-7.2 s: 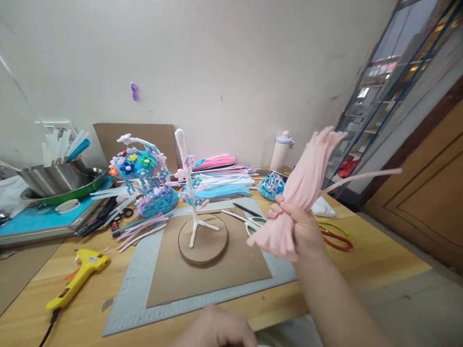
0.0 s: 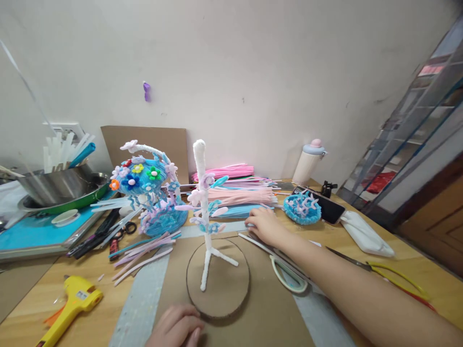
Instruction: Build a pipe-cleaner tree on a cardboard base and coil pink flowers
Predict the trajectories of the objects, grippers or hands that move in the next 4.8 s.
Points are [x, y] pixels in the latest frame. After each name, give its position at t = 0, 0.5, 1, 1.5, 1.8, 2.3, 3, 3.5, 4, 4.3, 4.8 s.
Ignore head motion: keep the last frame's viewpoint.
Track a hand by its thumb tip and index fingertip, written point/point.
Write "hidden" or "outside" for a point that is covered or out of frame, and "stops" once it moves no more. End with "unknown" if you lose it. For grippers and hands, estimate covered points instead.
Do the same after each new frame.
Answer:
single white pipe cleaner: [282, 260] [282, 260] [282, 260] [288, 267] [290, 267] [298, 268] outside outside [130, 290] [153, 261] [161, 273]
right hand: [250, 228]/[248, 227] [273, 220]/[273, 223] [297, 246]/[296, 248] [294, 265]/[291, 263] [294, 266]/[289, 264] [290, 264]/[289, 269] outside outside [318, 346]/[301, 337] [300, 342]/[289, 344] [295, 339]/[288, 346]

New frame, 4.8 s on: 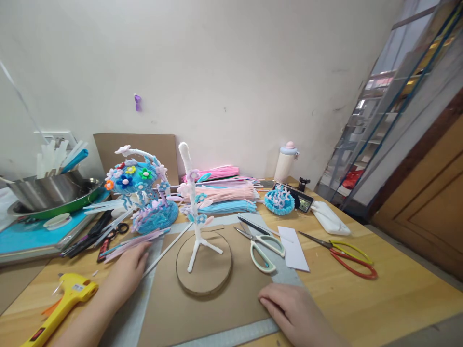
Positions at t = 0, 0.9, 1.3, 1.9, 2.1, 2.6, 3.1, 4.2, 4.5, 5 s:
single white pipe cleaner: [153, 264] [141, 276] stops
left hand: [149, 251]/[153, 244] [207, 278]/[198, 246] [209, 268]/[207, 243] stops
right hand: [266, 300]/[261, 307] [213, 266]/[210, 244] [211, 263]/[206, 244] [215, 255]/[205, 246] [214, 256]/[205, 246] [213, 257]/[205, 245] [215, 257]/[207, 245] [214, 257]/[207, 246] [214, 257]/[207, 245] [213, 261]/[206, 246]

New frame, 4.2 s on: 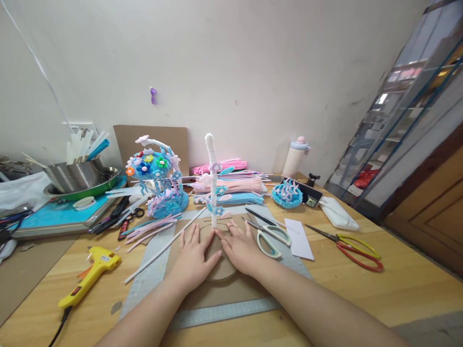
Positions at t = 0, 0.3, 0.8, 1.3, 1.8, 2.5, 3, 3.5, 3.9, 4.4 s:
thin dark floral wires: hidden hidden hidden [152, 257] [130, 241] [110, 235] [73, 235] [105, 227] [138, 219] [252, 219]
right hand: [223, 240]/[216, 230] [223, 240]/[216, 230] [223, 242]/[215, 230] [226, 238]/[218, 230] [227, 237]/[219, 231] [227, 237]/[219, 231] [227, 238]/[219, 232] [225, 239]/[218, 235] [227, 238]/[219, 234] [230, 265]/[217, 260]

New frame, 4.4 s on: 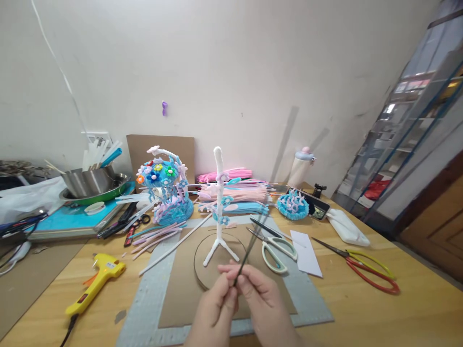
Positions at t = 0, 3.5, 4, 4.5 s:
left hand: [237, 287]/[243, 270] [213, 278]/[222, 280] [212, 276]/[222, 266] [236, 295]/[235, 299]

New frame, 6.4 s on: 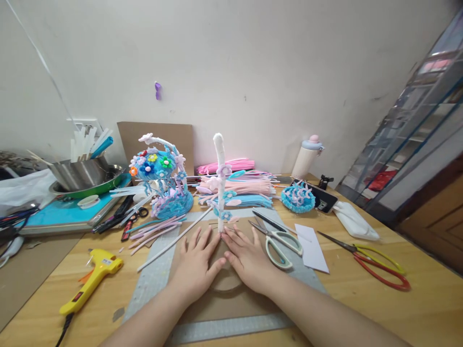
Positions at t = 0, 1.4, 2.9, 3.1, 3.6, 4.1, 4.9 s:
thin white tape roll: hidden hidden [414, 311] [414, 311] [414, 311] [414, 311] [357, 239]
left hand: [224, 259]/[223, 233] [203, 253]/[211, 246] [206, 256]/[210, 252] stops
right hand: [226, 252]/[220, 234] [244, 246]/[234, 250] [257, 228]/[252, 232] [250, 235]/[248, 240] [283, 286]/[280, 292] [333, 274]/[323, 252] [345, 245]/[349, 247]

